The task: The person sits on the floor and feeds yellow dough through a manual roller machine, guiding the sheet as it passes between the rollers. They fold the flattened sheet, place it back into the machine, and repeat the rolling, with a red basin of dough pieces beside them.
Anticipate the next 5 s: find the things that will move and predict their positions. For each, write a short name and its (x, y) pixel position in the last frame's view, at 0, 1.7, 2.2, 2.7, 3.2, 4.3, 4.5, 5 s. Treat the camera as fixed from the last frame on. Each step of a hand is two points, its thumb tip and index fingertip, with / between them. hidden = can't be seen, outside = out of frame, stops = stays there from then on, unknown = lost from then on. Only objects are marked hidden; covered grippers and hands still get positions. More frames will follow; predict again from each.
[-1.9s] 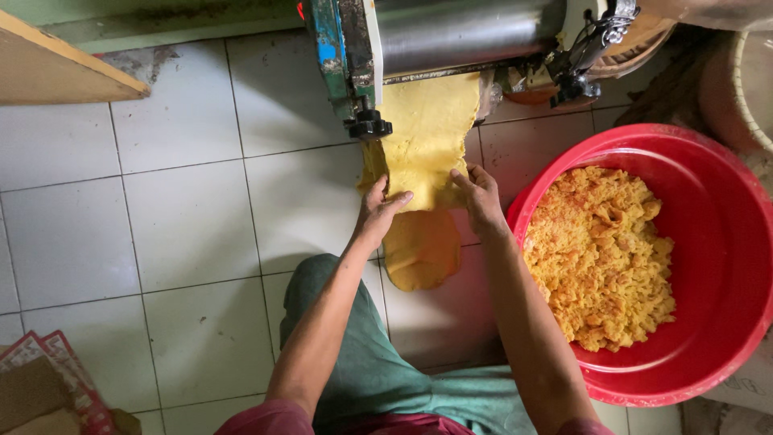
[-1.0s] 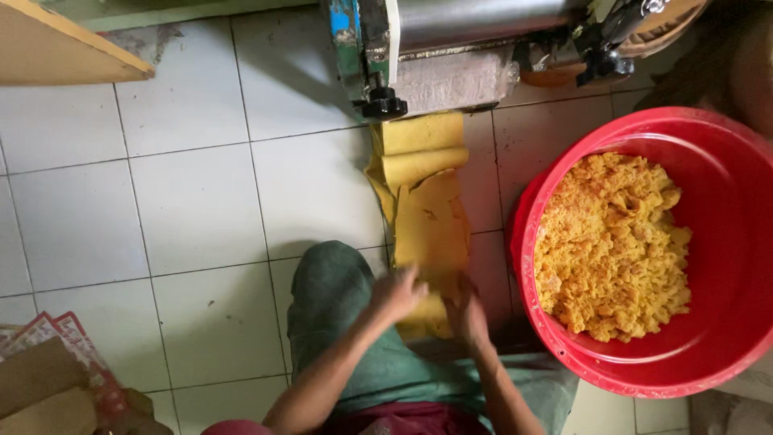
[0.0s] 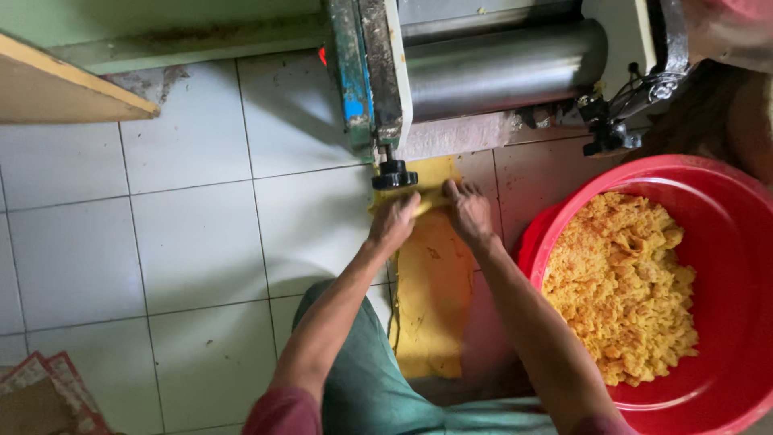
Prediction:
long yellow dough sheet: (431, 260) (465, 183) (444, 178) (441, 145) (461, 133) stops
short yellow dough piece: hidden (440, 328) (440, 328) hidden hidden (444, 324) (455, 313) (465, 294)
right hand: (447, 203)/(443, 184) outside (564, 118)/(566, 105) (425, 252)/(428, 248) (440, 241)/(443, 230) (478, 304)/(466, 301) (470, 279)/(460, 262) (508, 245)/(501, 225)

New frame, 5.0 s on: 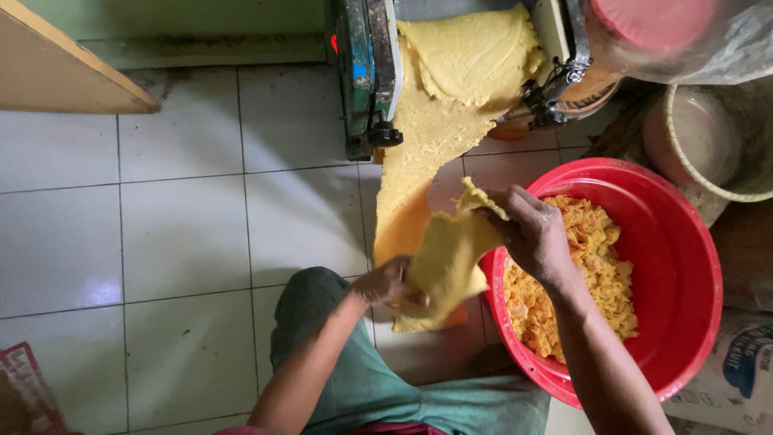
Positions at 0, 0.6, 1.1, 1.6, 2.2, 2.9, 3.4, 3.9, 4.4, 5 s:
long yellow dough sheet: (441, 115) (441, 115) (437, 108) (437, 156) (447, 172) (435, 126) (437, 117) (435, 123) (438, 125) (439, 128)
short yellow dough piece: (447, 260) (428, 237) (443, 129) hidden hidden hidden hidden hidden hidden hidden
left hand: (425, 297)/(432, 285) (426, 249)/(431, 243) (427, 183)/(423, 172) (393, 196)/(378, 181) (385, 214)/(362, 191) (408, 208)/(398, 195) (392, 199)/(387, 180) (407, 222)/(387, 200) (385, 190)/(355, 166) (373, 207)/(367, 175)
right hand: (483, 214)/(477, 196) (456, 182)/(457, 169) (432, 41)/outside (414, 14)/outside (415, 50)/(433, 40) (451, 32)/(452, 9) (449, 204)/(449, 197) (420, 198)/(433, 191) (430, 246)/(426, 226) (402, 250)/(411, 211)

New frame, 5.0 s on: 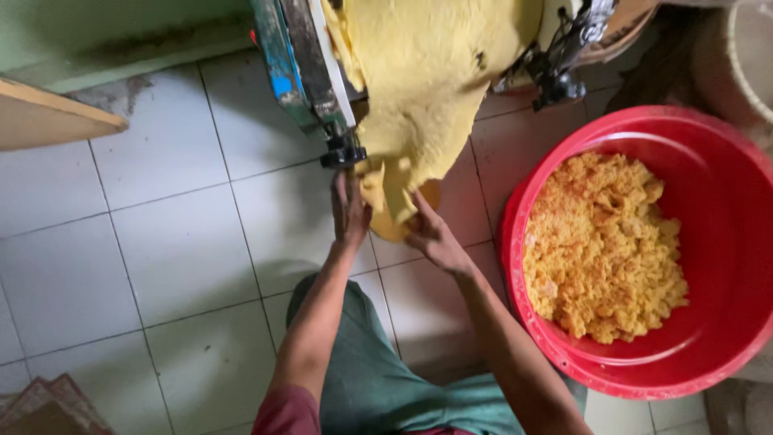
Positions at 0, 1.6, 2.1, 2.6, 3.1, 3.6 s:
long yellow dough sheet: (429, 97) (441, 143) (430, 75) (424, 68) (441, 53) hidden
black roller adjustment knob: (343, 155) (343, 155) (343, 155) (343, 155) (340, 142) (345, 137)
left hand: (370, 197)/(355, 164) outside outside outside (443, 14)/outside unknown
right hand: (407, 240)/(413, 194) (478, 18)/outside outside (503, 13)/(484, 27) (338, 108)/(327, 132) (316, 125)/(354, 109)

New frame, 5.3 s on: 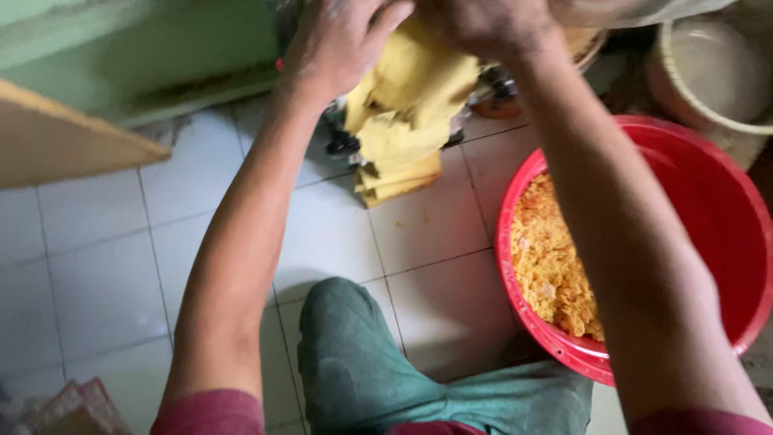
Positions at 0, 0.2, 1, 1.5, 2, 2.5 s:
long yellow dough sheet: (408, 103) (407, 105) (404, 116) (404, 116) (405, 133) (402, 146)

